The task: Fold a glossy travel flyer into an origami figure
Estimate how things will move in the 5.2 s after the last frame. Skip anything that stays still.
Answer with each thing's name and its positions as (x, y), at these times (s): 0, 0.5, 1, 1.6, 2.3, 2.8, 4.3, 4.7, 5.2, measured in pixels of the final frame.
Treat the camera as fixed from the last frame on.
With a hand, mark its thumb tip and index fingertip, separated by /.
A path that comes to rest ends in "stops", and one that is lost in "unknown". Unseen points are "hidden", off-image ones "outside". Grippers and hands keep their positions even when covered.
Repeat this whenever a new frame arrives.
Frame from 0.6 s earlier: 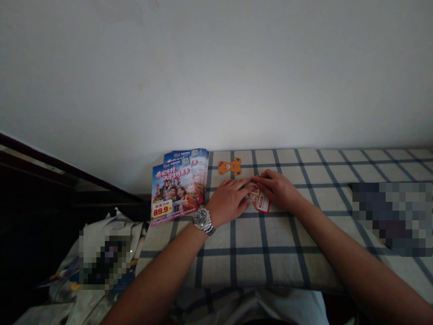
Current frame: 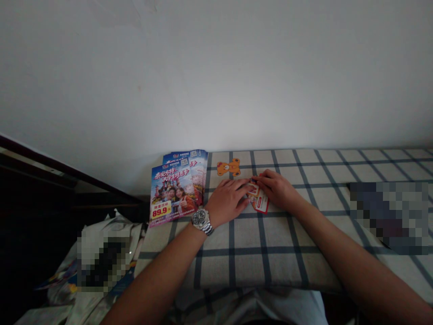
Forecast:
folded glossy travel flyer: (257, 193) (257, 193) (257, 193) (259, 192) (257, 193) (258, 193) (247, 189) stops
right hand: (258, 183)/(250, 180) (260, 182)/(253, 179) (263, 180)/(256, 178) (266, 178)/(259, 175) (264, 181)/(256, 177) (269, 177)/(260, 173) (260, 187)/(253, 179) (257, 188)/(250, 180) (256, 184)/(253, 183)

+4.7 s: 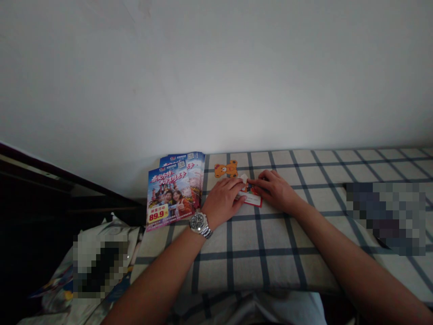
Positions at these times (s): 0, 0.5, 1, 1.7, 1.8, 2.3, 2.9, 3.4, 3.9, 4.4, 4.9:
right hand: (255, 189)/(248, 181) (254, 185)/(251, 184) (253, 184)/(254, 183) (255, 192)/(253, 184) (256, 194)/(253, 184) (259, 200)/(252, 185) (256, 184)/(254, 182) (256, 183)/(255, 184) (256, 182)/(256, 183) (253, 187)/(255, 183) (253, 189)/(254, 184)

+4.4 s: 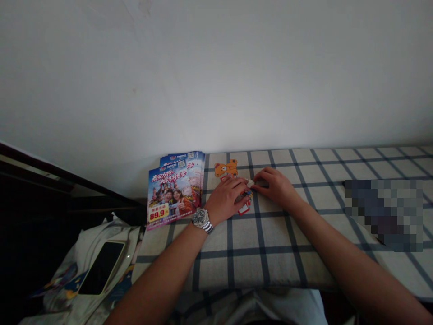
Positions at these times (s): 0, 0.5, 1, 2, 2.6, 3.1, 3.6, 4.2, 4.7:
folded glossy travel flyer: (240, 194) (239, 192) (237, 185) (241, 178) (244, 183) stops
left hand: (249, 197)/(250, 192) (246, 197)/(250, 191) (239, 193)/(248, 183) (237, 192)/(247, 186) (241, 194)/(249, 191) (240, 186)/(244, 178) (240, 187)/(237, 172) stops
right hand: (253, 186)/(255, 183) (253, 188)/(254, 183) (255, 188)/(255, 186) (254, 187)/(248, 183) (252, 185)/(251, 180) (250, 186)/(249, 174) (251, 186)/(251, 170) stops

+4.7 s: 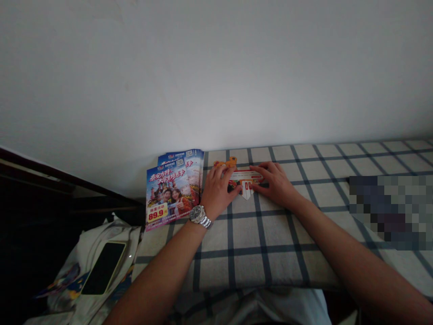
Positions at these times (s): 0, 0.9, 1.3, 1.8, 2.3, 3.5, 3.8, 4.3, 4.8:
folded glossy travel flyer: (244, 180) (245, 182) (245, 182) (245, 182) (244, 181) (248, 190) (248, 190) (245, 187) (243, 187)
left hand: (240, 186)/(237, 169) (241, 187)/(240, 183) (243, 191)/(244, 183) (242, 192)/(245, 188) (241, 191)/(244, 185) (245, 194)/(249, 183) (245, 194)/(250, 182) (238, 188)/(242, 182) (239, 188)/(244, 181)
right hand: (252, 185)/(251, 167) (251, 189)/(248, 182) (253, 190)/(248, 184) (253, 192)/(248, 187) (254, 191)/(248, 186) (257, 186)/(248, 179) (256, 187)/(245, 181) (256, 188)/(249, 183) (254, 190)/(248, 186)

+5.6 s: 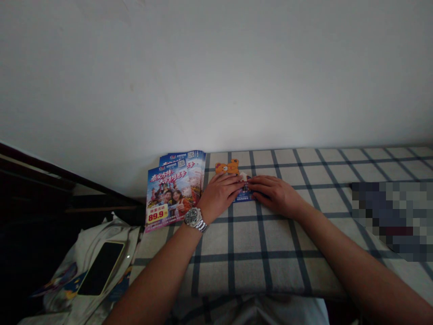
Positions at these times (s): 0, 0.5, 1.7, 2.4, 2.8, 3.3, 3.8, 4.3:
folded glossy travel flyer: (244, 190) (245, 186) (254, 192) stops
left hand: (240, 191)/(247, 184) (242, 195)/(250, 185) (248, 200)/(254, 196) stops
right hand: (254, 196)/(246, 188) (256, 192)/(247, 184) (259, 190)/(247, 185) (259, 186)/(251, 184) (258, 184)/(253, 180) (256, 182)/(255, 182) (256, 183)/(255, 183) (255, 174)/(255, 176)

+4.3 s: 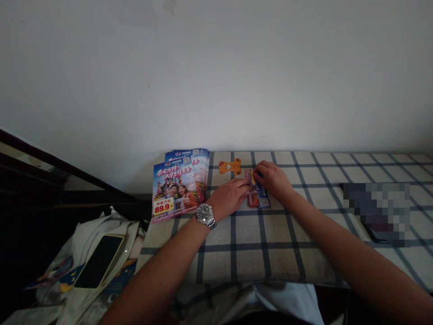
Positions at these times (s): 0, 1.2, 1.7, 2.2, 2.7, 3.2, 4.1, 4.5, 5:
left hand: (249, 194)/(255, 191) (248, 192)/(254, 190) (248, 195)/(254, 190) (248, 194)/(254, 190) (248, 195)/(254, 190) (248, 195)/(251, 186) stops
right hand: (255, 173)/(255, 175) (256, 185)/(257, 185) (258, 197)/(256, 187) (259, 206)/(254, 187) (258, 187)/(253, 181) (255, 185)/(249, 177) (250, 193)/(248, 171) stops

